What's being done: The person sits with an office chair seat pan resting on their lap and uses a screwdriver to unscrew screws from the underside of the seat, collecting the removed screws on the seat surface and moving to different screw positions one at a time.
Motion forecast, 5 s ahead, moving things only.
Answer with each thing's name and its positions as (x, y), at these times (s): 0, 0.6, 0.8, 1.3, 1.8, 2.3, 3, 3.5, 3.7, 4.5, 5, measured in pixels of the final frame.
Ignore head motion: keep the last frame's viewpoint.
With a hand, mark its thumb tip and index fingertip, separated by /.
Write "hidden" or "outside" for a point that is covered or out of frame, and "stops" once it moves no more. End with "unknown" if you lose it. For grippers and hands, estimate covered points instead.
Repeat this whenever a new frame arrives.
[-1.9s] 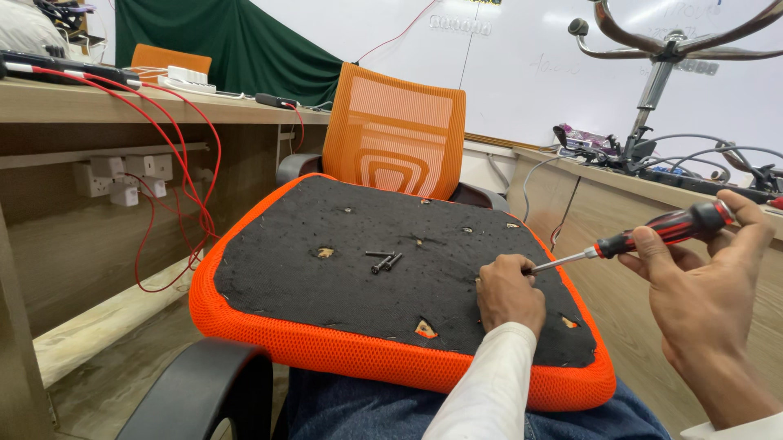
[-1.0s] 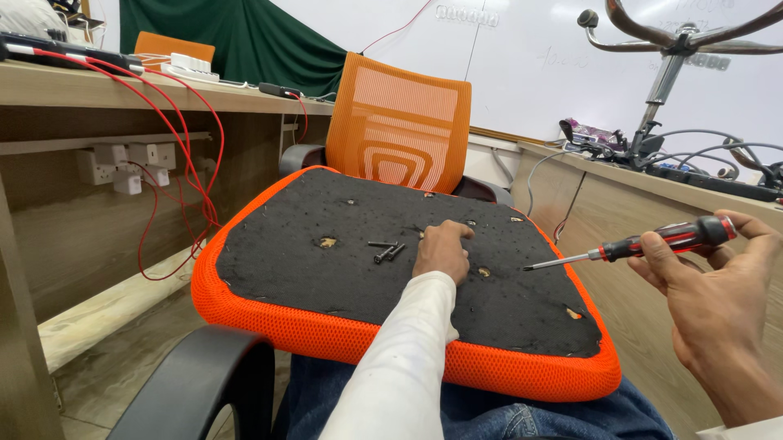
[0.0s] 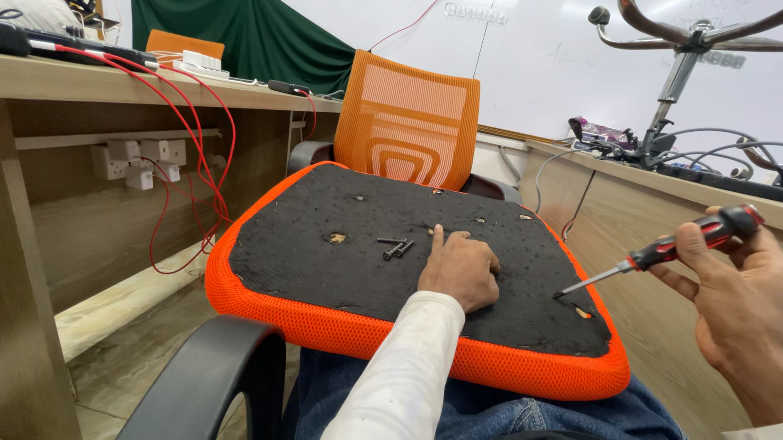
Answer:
orange chair seat pan with black underside: (412, 265) (412, 265) (413, 266) (413, 267) (417, 270) (418, 272) (419, 274) (422, 271) (421, 272) (431, 266) (446, 268)
red and black screwdriver: (661, 253) (675, 262) (676, 262) (670, 256) (665, 251) (657, 246) (648, 247) (626, 252) (639, 255) (649, 261) (630, 262)
single black screw: (558, 295) (572, 310) hidden hidden hidden (588, 327) (586, 330) (588, 334) (587, 331) (577, 338) (553, 348)
left hand: (485, 276)/(497, 275) (577, 339)/(567, 326) (585, 355)/(573, 331) (598, 351)/(578, 317) (606, 374)/(585, 328) (585, 349)/(542, 338) (520, 295)/(482, 330) (501, 278)/(470, 321) (498, 295)/(465, 321) (442, 256)/(433, 249) (361, 202)/(334, 195)
right hand: (690, 235)/(707, 224) (702, 226)/(718, 225) (708, 233)/(719, 236) (708, 232)/(707, 218) (698, 215)/(667, 227) (686, 209)/(650, 220) (701, 210)/(630, 245) (675, 228)/(606, 262) (701, 229)/(620, 272) (717, 230)/(632, 280) (701, 231)/(616, 283)

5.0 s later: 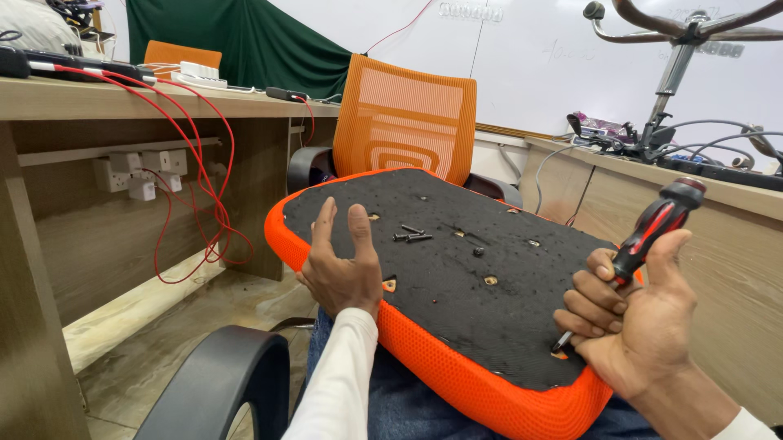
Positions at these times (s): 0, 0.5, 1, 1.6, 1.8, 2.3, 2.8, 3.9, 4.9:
orange chair seat pan with black underside: (447, 271) (464, 281) (464, 279) (465, 279) (466, 280) (464, 278) (463, 278) (449, 274) (455, 278)
red and black screwdriver: (629, 260) (553, 272) (517, 258) (614, 246) (694, 257) (745, 278) (731, 267) (677, 251) (717, 277)
single black screw: (555, 348) (478, 370) (447, 334) (532, 301) (601, 306) (659, 319) (649, 316) (628, 341) (623, 340)
left hand: (360, 208)/(333, 202) (316, 179)/(322, 186) (331, 181)/(341, 212) (356, 207)/(352, 211) (391, 233)/(377, 224) (636, 366)/(568, 306) (620, 420)/(599, 337) (502, 435)/(558, 347) (479, 248)/(430, 202)
right hand: (698, 228)/(616, 282) (618, 238)/(538, 288) (573, 223)/(505, 261) (683, 220)/(600, 239) (769, 239)/(679, 251) outside/(734, 275) outside/(717, 271) (734, 214)/(661, 272) outside/(695, 287)

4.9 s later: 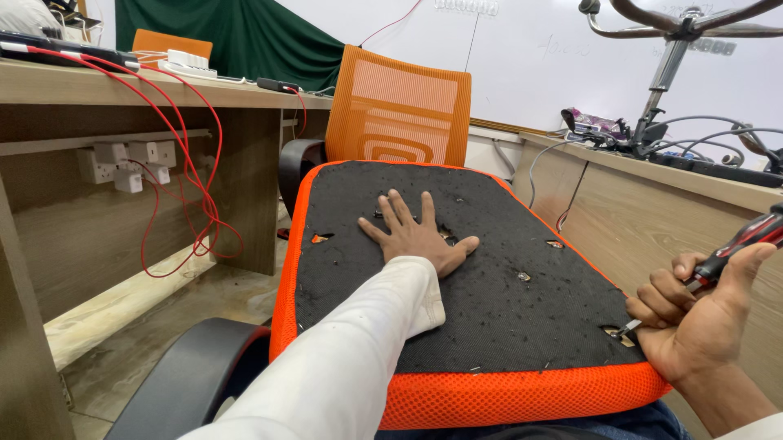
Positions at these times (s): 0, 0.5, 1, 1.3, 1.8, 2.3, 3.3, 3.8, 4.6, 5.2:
red and black screwdriver: (710, 271) (712, 268) (709, 272) (710, 274) (709, 274) (705, 276) (687, 245) (684, 244) (685, 239) (702, 249)
left hand: (474, 242)/(425, 195) (447, 225)/(408, 207) (477, 236)/(474, 231) (475, 232)/(455, 229) (462, 201)/(442, 217) (458, 178)/(449, 214) (548, 237)/(536, 239) (636, 332)/(645, 317) (646, 337)/(646, 312) (653, 328)/(654, 313)
right hand: (781, 251)/(688, 281) (781, 253)/(689, 283) (782, 255)/(688, 284) outside/(689, 283) outside/(690, 283) (781, 255)/(689, 282) (716, 233)/(647, 253) (652, 257)/(636, 240) (705, 232)/(730, 180) (734, 216)/(766, 163)

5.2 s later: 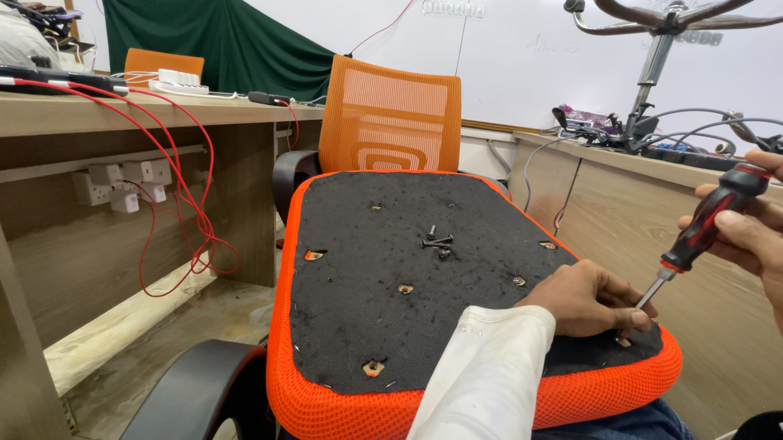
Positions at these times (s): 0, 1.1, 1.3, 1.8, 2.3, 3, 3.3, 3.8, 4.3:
orange chair seat pan with black underside: (445, 282) (445, 282) (445, 282) (445, 282) (445, 282) (442, 282) (441, 281) (442, 279) (443, 264)
red and black screwdriver: (690, 243) (683, 242) (684, 239) (675, 239) (680, 247) (712, 270) (713, 271) (708, 276) (692, 271)
single black screw: hidden hidden hidden hidden hidden (613, 334) (610, 334) (610, 332) (592, 326)
left hand: (646, 325)/(647, 309) (641, 331)/(643, 314) (640, 332)/(636, 314) (638, 332)/(637, 314) (644, 332)/(637, 315) (588, 425)/(612, 344) (577, 426)/(607, 352) (551, 426)/(536, 357) (517, 407)/(518, 345)
right hand: (719, 210)/(747, 156) (698, 200)/(735, 164) (702, 196)/(733, 159) (684, 193)/(720, 161) (693, 207)/(743, 168) (756, 226)/(730, 240) (758, 230)/(733, 243) (757, 230)/(713, 257) (735, 227)/(713, 240)

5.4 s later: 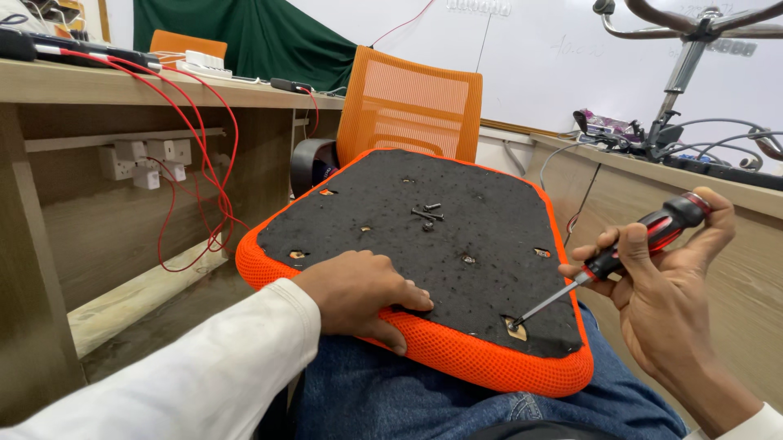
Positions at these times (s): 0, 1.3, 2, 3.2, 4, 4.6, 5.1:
red and black screwdriver: (611, 262) (598, 243) (583, 236) (596, 246) (592, 240) (587, 238) (582, 232)
left hand: (401, 352)/(424, 306) (554, 327)/(536, 316) (541, 316)/(541, 318) (545, 326)/(544, 311) (547, 319)/(546, 306) (547, 305)/(554, 301) (544, 316)/(528, 298)
right hand: (630, 227)/(684, 191) (589, 219)/(658, 173) (596, 197)/(635, 156) (608, 200)/(662, 171) (623, 196)/(652, 163) (603, 207)/(637, 159) (596, 210)/(618, 159)

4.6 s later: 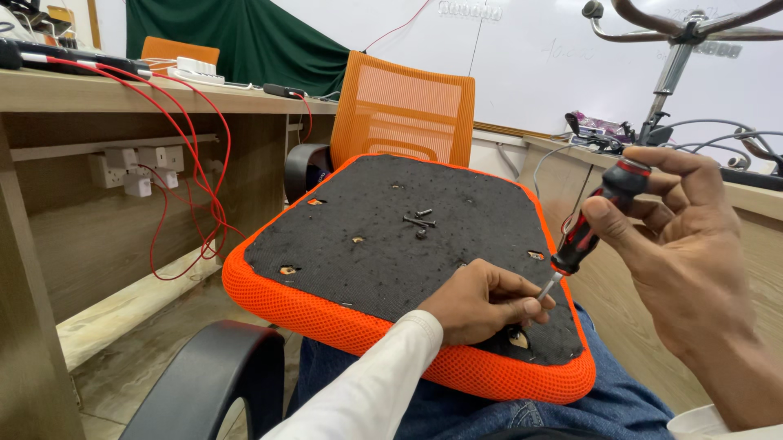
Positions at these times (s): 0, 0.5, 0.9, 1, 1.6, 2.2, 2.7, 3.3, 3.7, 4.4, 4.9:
red and black screwdriver: (580, 241) (575, 235) (573, 230) (570, 230) (581, 233) (589, 235) (580, 233) (575, 233) (571, 226) (580, 229) (573, 229)
left hand: (542, 307)/(549, 304) (539, 318)/(523, 301) (545, 315)/(534, 296) (546, 317)/(527, 295) (551, 316)/(533, 297) (549, 317)/(529, 301) (550, 319)/(532, 303) (550, 311)/(533, 300) (549, 309)/(547, 302) (543, 333)/(522, 313) (540, 324)/(537, 311)
right hand: (595, 210)/(627, 162) (588, 212)/(609, 162) (599, 197)/(612, 152) (599, 196)/(613, 154) (584, 205)/(614, 154) (600, 199)/(621, 155) (595, 195)/(615, 148) (587, 196)/(609, 152) (594, 183)/(610, 138) (581, 199)/(624, 148) (582, 199)/(604, 146)

